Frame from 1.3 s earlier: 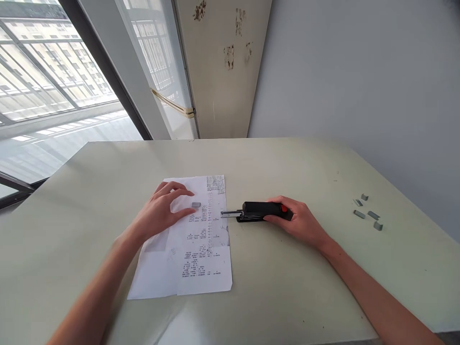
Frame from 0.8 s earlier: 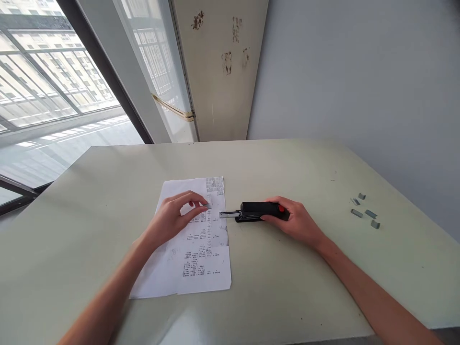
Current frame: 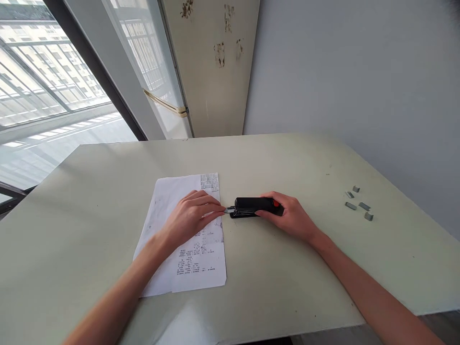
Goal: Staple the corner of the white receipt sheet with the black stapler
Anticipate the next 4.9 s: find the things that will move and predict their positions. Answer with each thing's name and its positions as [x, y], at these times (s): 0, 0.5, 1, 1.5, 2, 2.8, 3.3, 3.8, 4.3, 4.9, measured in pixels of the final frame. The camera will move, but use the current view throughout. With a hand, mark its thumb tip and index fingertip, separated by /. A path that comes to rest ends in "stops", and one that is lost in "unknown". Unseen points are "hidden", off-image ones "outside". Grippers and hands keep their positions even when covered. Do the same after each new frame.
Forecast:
white printed receipt sheet: [184, 232] [184, 232] [184, 232] [184, 232] [184, 232] [184, 232] [188, 237] [186, 245] [200, 258] [203, 262]
small strip of staples: [229, 209] [216, 211] hidden hidden hidden hidden hidden hidden hidden hidden
left hand: [223, 213]/[227, 213] [211, 214]/[214, 209] [235, 228]/[231, 218] [240, 226]/[237, 206] [241, 226]/[238, 204] [234, 222]/[232, 201] [193, 181]/[187, 183] [196, 184]/[190, 191] [211, 191]/[204, 194] [231, 246]/[241, 227]
right hand: [257, 211]/[257, 204] [257, 213]/[257, 206] [256, 218]/[255, 211] [257, 217]/[255, 211] [257, 217]/[256, 211] [257, 216]/[256, 210] [255, 216]/[254, 211] [257, 214]/[256, 208] [256, 213]/[256, 207] [265, 193]/[255, 197]

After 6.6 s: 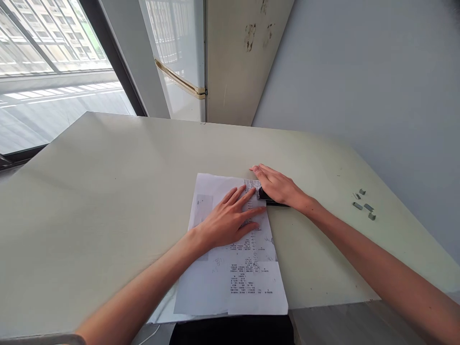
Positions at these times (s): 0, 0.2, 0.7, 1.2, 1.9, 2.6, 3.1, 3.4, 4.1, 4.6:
left hand: [259, 226]/[267, 210] [260, 226]/[267, 210] [259, 225]/[268, 210] [260, 225]/[268, 209] [260, 225]/[267, 209] [259, 224]/[267, 210] [260, 225]/[266, 209] [259, 224]/[265, 209] [257, 223]/[264, 210] [211, 231]/[218, 208]
right hand: [255, 168]/[249, 174] [256, 168]/[250, 176] [257, 167]/[251, 176] [256, 169]/[258, 185] [256, 168]/[253, 182] [255, 169]/[256, 185] [255, 169]/[249, 178] [253, 170]/[250, 179] [249, 174]/[246, 170] [247, 176]/[243, 175]

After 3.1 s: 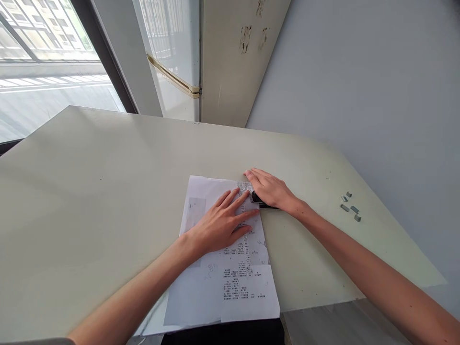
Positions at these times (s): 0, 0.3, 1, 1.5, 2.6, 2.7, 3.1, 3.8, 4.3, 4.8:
black stapler: [268, 201] [267, 201] [275, 198] [269, 203] [259, 182] [255, 182] [262, 182] [258, 182] [245, 182] [244, 183]
white printed receipt sheet: [222, 247] [222, 247] [222, 247] [222, 247] [198, 248] [198, 249] [197, 257] [311, 226] [315, 214] [313, 213]
left hand: [253, 229]/[259, 212] [253, 228]/[259, 212] [250, 227]/[257, 213] [204, 237]/[211, 211] [191, 186]/[177, 184] [190, 188]/[174, 184] [184, 192]/[166, 196] [269, 186]/[265, 171] [239, 187]/[232, 170] [234, 189]/[228, 180]
right hand: [249, 173]/[243, 181] [248, 173]/[244, 182] [244, 177]/[240, 172] [241, 179]/[237, 178] [259, 185]/[258, 177] [257, 186]/[255, 178] [280, 208]/[279, 194] [313, 186]/[317, 176] [292, 190]/[299, 179] [285, 178]/[282, 169]

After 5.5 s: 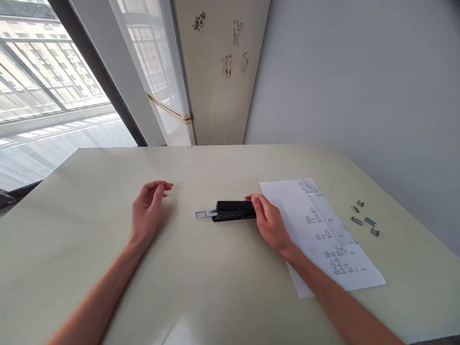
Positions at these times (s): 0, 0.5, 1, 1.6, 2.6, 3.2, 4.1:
black stapler: [237, 211] [234, 217] [234, 217] [234, 213] [189, 179] stops
small strip of staples: [201, 215] [198, 199] [185, 210] hidden [205, 223] [259, 216] [340, 205]
left hand: [166, 184]/[169, 185] [181, 189]/[199, 195] [182, 196]/[191, 198] [198, 209]/[205, 203] [189, 204]/[209, 205] [195, 201]/[206, 204] [207, 205]/[213, 207]
right hand: [253, 199]/[243, 201] [234, 215]/[235, 215] [233, 216]/[235, 211] [234, 216]/[238, 205] [201, 230]/[197, 226] [340, 204]/[341, 203] [303, 244]/[306, 221]

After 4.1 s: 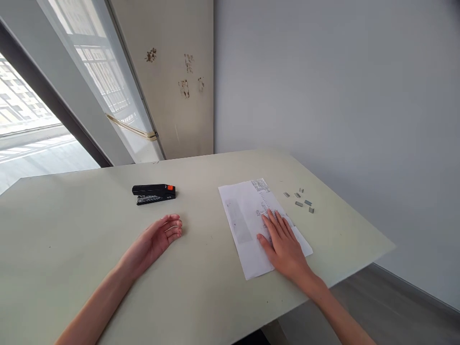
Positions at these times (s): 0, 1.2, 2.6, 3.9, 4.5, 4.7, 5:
white printed receipt sheet: [261, 225] [261, 225] [253, 231] [155, 291] [150, 284] stops
bunch of staple strips: [303, 200] [303, 200] [303, 200] [303, 200] [255, 185] [235, 181] [228, 183]
left hand: [170, 217]/[176, 218] [171, 220]/[179, 226] [179, 228]/[186, 235] [137, 296]/[143, 256] [124, 219]/[121, 213] [122, 223]/[122, 219] [126, 228]/[126, 225]
right hand: [259, 235]/[262, 215] [255, 239]/[258, 216] [260, 239]/[256, 222] [296, 229]/[314, 205] [249, 188]/[250, 177] [233, 188]/[232, 176] [220, 186]/[223, 173]

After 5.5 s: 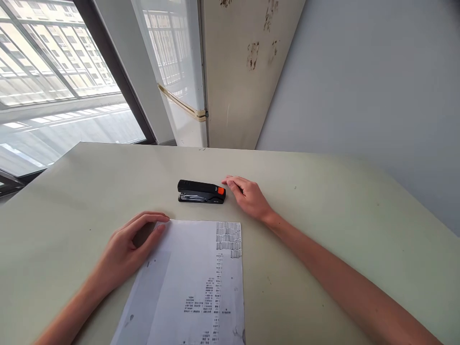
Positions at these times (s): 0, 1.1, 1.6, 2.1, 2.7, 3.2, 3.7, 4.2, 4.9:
black stapler: [201, 192] [201, 192] [201, 192] [201, 192] [201, 192] [202, 192] [207, 180] [303, 238] [296, 245]
left hand: [165, 229]/[166, 223] [160, 228]/[162, 225] [169, 238]/[170, 225] [168, 240]/[171, 227] [164, 227]/[163, 219] [207, 197]/[201, 176] [221, 187]/[205, 177] [318, 252]/[300, 237] [219, 228]/[213, 221]
right hand: [229, 181]/[220, 187] [258, 211]/[257, 205] [249, 234]/[243, 229] [257, 228]/[251, 223] [264, 224]/[257, 223] [294, 245]/[284, 240] [312, 239]/[303, 233] [336, 214]/[317, 216] [321, 219]/[304, 221]

